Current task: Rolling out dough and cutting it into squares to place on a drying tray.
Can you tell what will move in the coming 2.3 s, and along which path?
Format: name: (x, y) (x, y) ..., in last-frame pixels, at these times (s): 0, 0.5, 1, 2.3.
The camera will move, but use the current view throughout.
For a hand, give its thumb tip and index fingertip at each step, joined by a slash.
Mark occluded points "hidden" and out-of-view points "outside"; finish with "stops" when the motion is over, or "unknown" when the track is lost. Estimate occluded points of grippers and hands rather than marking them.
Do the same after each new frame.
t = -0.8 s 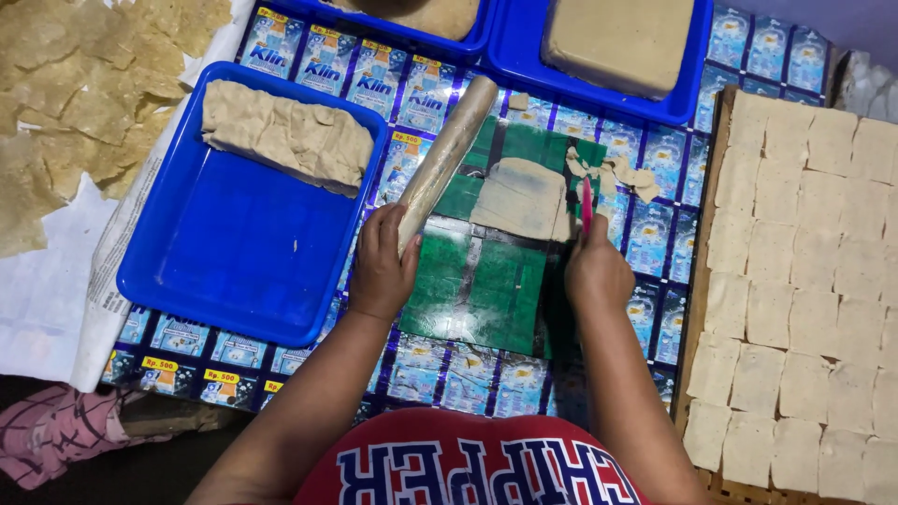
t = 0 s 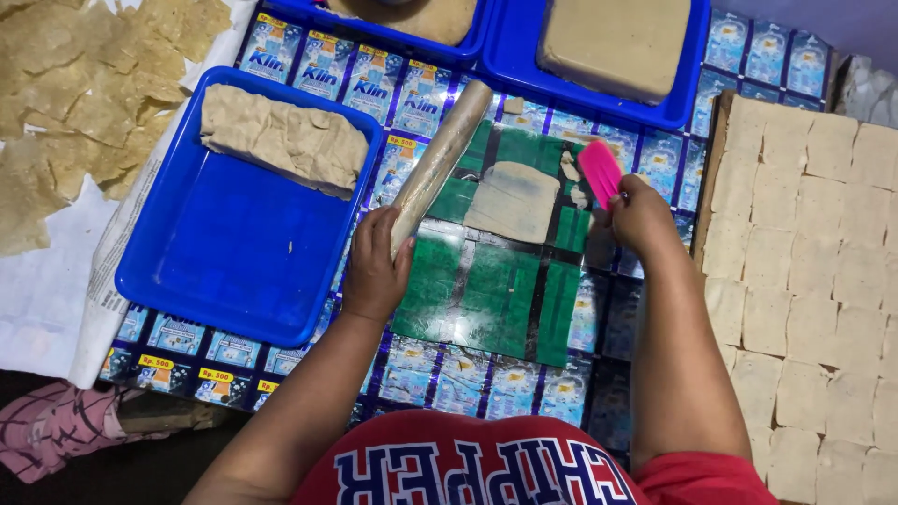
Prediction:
pink plastic knife: (605, 180) (607, 211) (596, 200) (511, 252)
right hand: (613, 198)/(611, 194) (607, 214)/(615, 215) (596, 204)/(604, 205) (509, 271)/(524, 267)

